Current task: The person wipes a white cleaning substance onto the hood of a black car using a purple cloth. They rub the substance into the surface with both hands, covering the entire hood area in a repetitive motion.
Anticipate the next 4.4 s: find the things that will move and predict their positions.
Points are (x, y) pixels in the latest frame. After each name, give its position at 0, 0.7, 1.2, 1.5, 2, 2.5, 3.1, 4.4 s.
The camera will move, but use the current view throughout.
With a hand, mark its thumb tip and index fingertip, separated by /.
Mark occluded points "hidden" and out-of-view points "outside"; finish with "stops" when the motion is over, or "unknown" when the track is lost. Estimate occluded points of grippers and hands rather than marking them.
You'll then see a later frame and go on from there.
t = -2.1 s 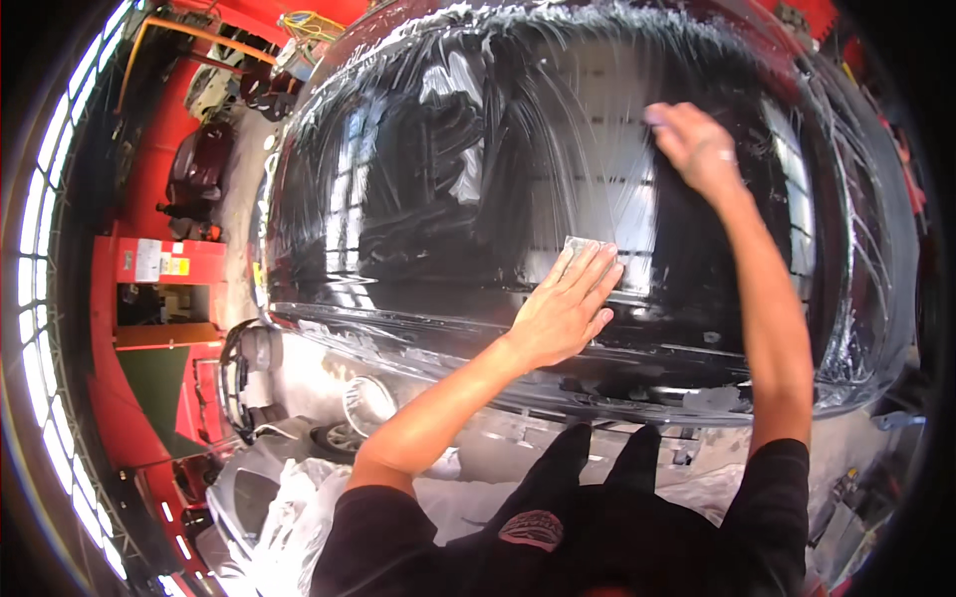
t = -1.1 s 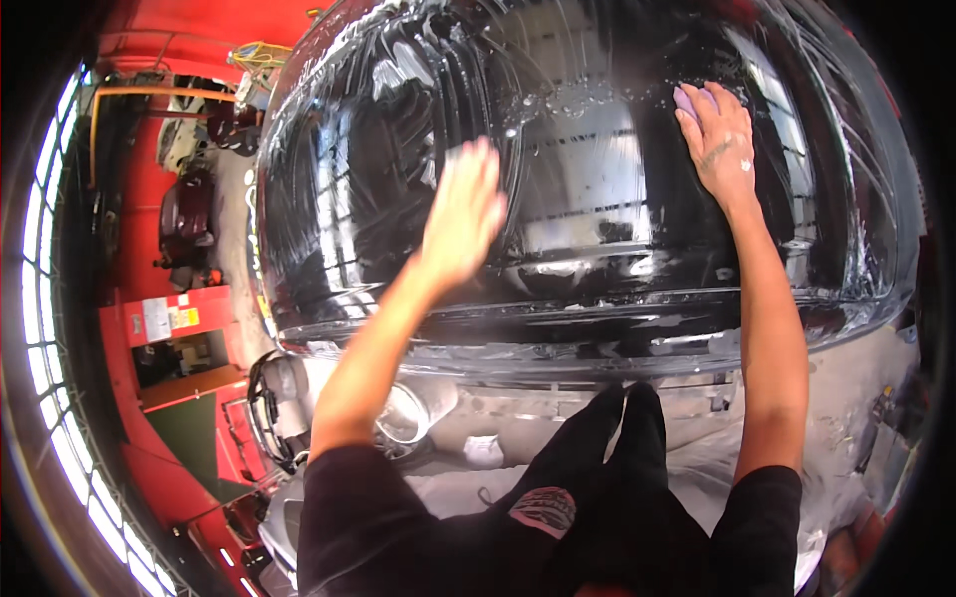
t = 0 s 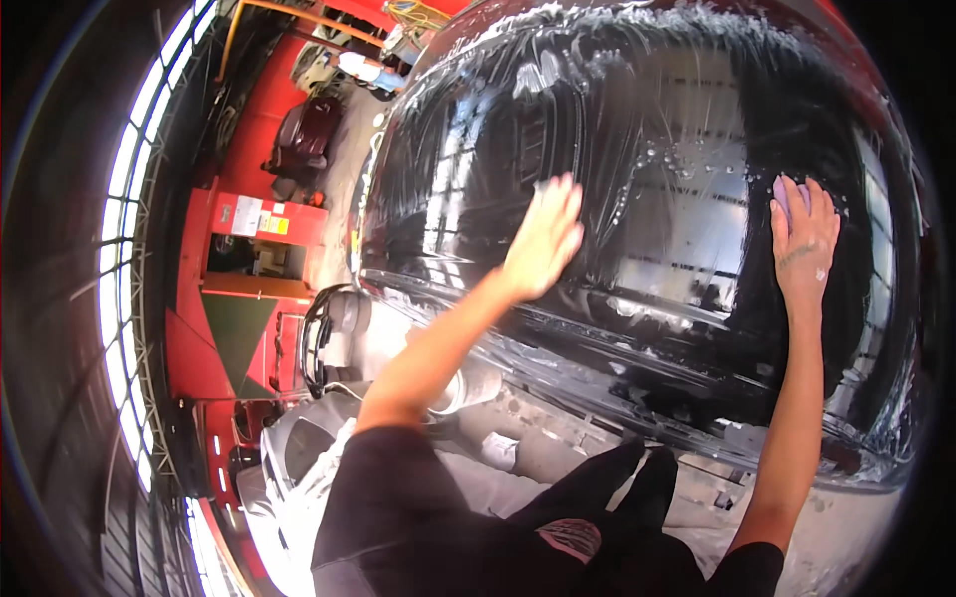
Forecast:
purple cloth: (790, 199) (706, 129) (709, 124) (694, 117) (689, 116) (713, 113) (705, 111) hidden
gray-green sanding block: (554, 197) (537, 201) (492, 245) hidden hidden hidden hidden (516, 127)
left hand: (578, 237)/(574, 192) (547, 244)/(558, 202) (513, 279)/(519, 233) (523, 108)/(515, 85) (527, 119)/(520, 96) (520, 146)/(518, 117) (526, 133)/(523, 107) (544, 156)/(541, 124)
right hand: (781, 209)/(789, 181) (696, 136)/(703, 110) (708, 131)/(711, 107) (689, 124)/(690, 100) (695, 122)/(696, 98) (707, 119)/(708, 95) (707, 118)/(706, 94) unknown

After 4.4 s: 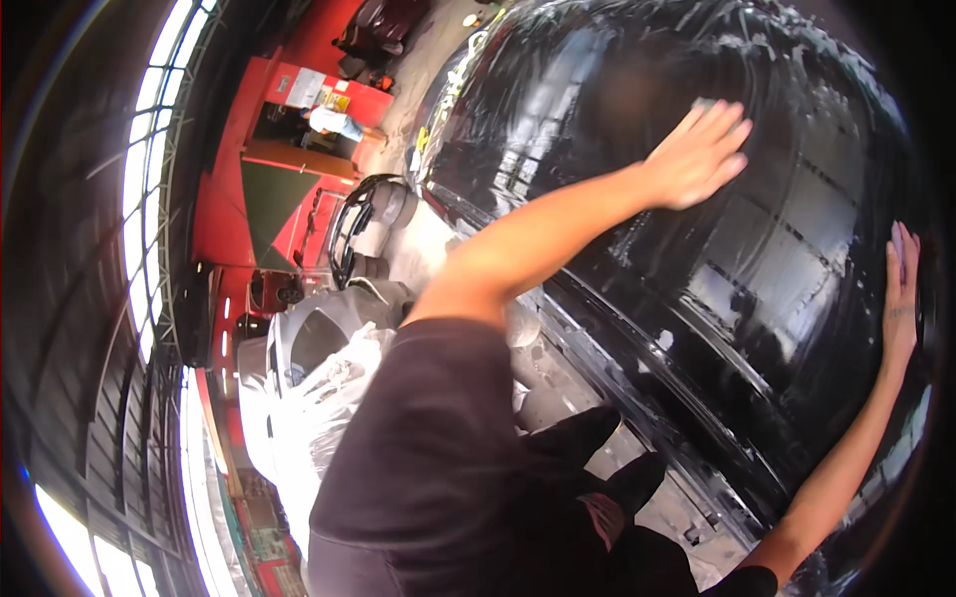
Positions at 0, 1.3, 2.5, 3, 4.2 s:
purple cloth: hidden (891, 246) (887, 238) (889, 239) (883, 226)
left hand: (737, 170)/(740, 128) (639, 224)/(661, 182) (713, 132)/(727, 94) (709, 185)/(732, 142) (801, 111)/(802, 79)

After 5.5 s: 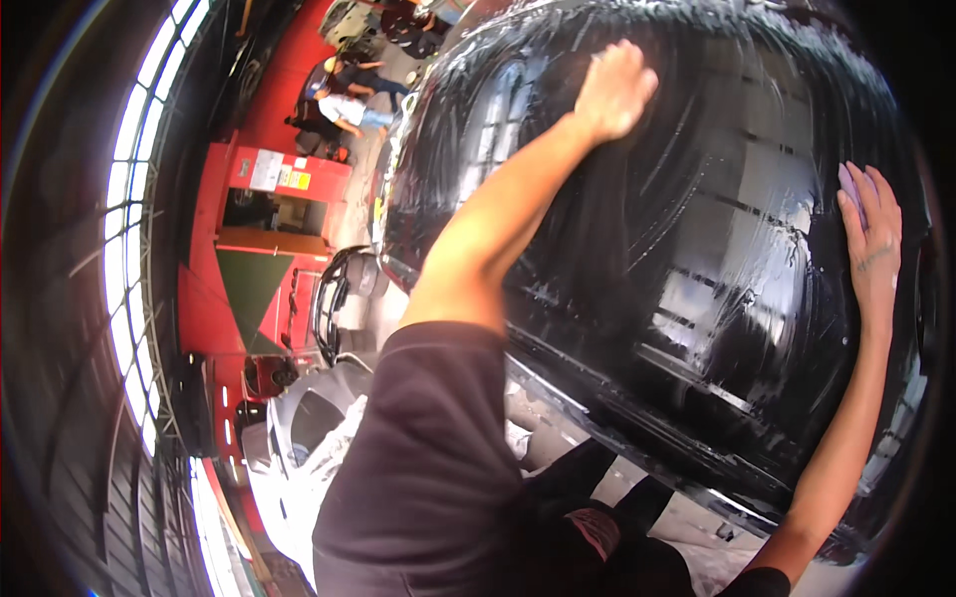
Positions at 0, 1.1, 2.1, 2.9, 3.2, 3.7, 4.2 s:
gray-green sanding block: (615, 58) hidden hidden hidden hidden (685, 251) (650, 241)
left hand: (641, 89)/(625, 59) (615, 38)/(606, 18) (632, 140)/(634, 94) (688, 87)/(682, 50) (673, 229)/(693, 173) (676, 308)/(715, 259) (660, 291)/(676, 238)

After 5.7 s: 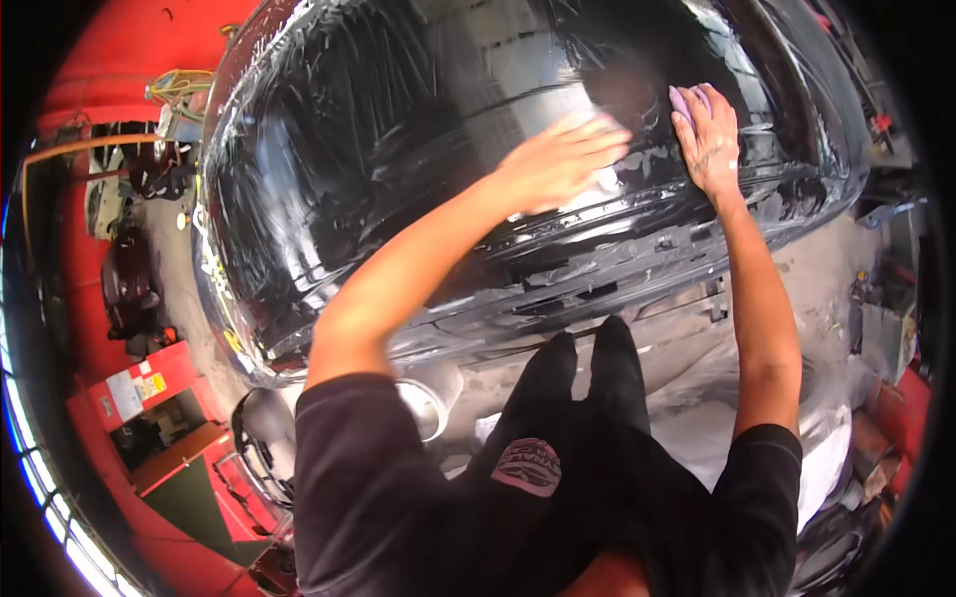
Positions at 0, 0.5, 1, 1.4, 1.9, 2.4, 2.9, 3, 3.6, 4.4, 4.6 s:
purple cloth: (689, 103) (686, 106) (687, 98) (685, 102) (417, 61) (510, 32) (506, 33) (484, 34) (479, 32) (493, 30) (493, 32)
gray-green sanding block: hidden (607, 102) (532, 80) hidden hidden hidden (385, 184) hidden hidden hidden hidden
left hand: (579, 182)/(603, 152) (607, 156)/(626, 127) (563, 119)/(561, 84) (390, 70)/(380, 47) (468, 80)/(464, 45) (408, 118)/(394, 84) (417, 210)/(404, 164) (396, 73)/(384, 42) (395, 24)/(387, 0) (359, 93)/(347, 67) (373, 190)/(367, 149)
right hand: (678, 116)/(683, 90) (678, 122)/(679, 96) (680, 117)/(680, 89) (678, 113)/(678, 89) (411, 67)/(427, 64) (505, 44)/(503, 21) (504, 48)/(500, 25) (482, 52)/(477, 27) (477, 50)/(471, 25) (491, 46)/(485, 21) (492, 51)/(487, 28)

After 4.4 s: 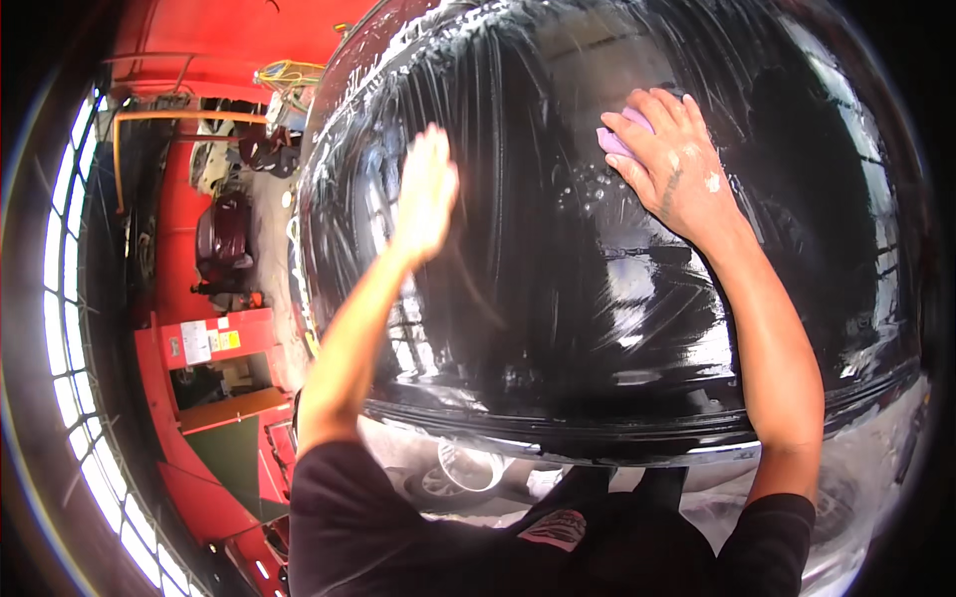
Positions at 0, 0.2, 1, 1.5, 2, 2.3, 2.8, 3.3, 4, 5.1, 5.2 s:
purple cloth: (624, 134) (624, 136) (611, 132) (600, 135) (618, 136) (625, 135) (630, 132) (616, 130) (627, 132) (632, 131) (621, 135)
left hand: (454, 176)/(440, 137) (460, 304)/(457, 257) (458, 66)/(442, 47) (392, 105)/(384, 89) (400, 181)/(390, 155) (440, 249)/(420, 205) (467, 151)/(450, 115) (500, 74)/(480, 47) (467, 229)/(454, 181) (437, 221)/(421, 182) (460, 317)/(444, 272)
right hand: (619, 159)/(615, 117) (620, 165)/(616, 128) (612, 155)/(604, 116) (601, 160)/(592, 120) (617, 160)/(611, 120) (627, 155)/(619, 115) (632, 156)/(624, 116) (616, 156)/(610, 118) stops

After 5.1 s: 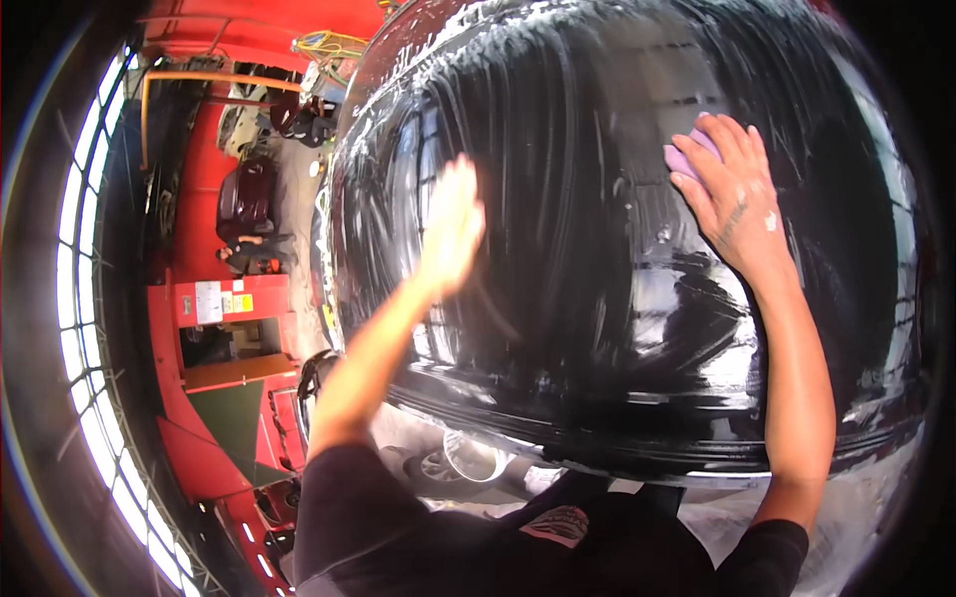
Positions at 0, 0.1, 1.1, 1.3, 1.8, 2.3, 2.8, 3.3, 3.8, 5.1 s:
purple cloth: (689, 154) (677, 156) (671, 146) (660, 150) (684, 128) (521, 368) (529, 403) (542, 363) (630, 411) (917, 366)
gray-green sanding block: hidden hidden hidden (552, 322) (603, 226) (470, 402) (624, 480) (795, 470) (737, 550) (681, 554)
left hand: (476, 216)/(462, 174) (490, 315)/(478, 268) (592, 102)/(575, 59) (571, 386)/(579, 331) (631, 274)/(638, 217) (431, 390)/(465, 361) (622, 452)/(658, 443) (548, 336)/(508, 287) (616, 404)/(631, 370) (899, 363)/(917, 330)
right hand: (680, 176)/(679, 139) (673, 176)/(672, 140) (662, 168)/(665, 136) (648, 169)/(650, 140) (676, 142)/(683, 112) (504, 393)/(522, 319) (580, 522)/(671, 449) (820, 483)/(824, 434) (750, 538)/(752, 535) (697, 554)/(694, 547)

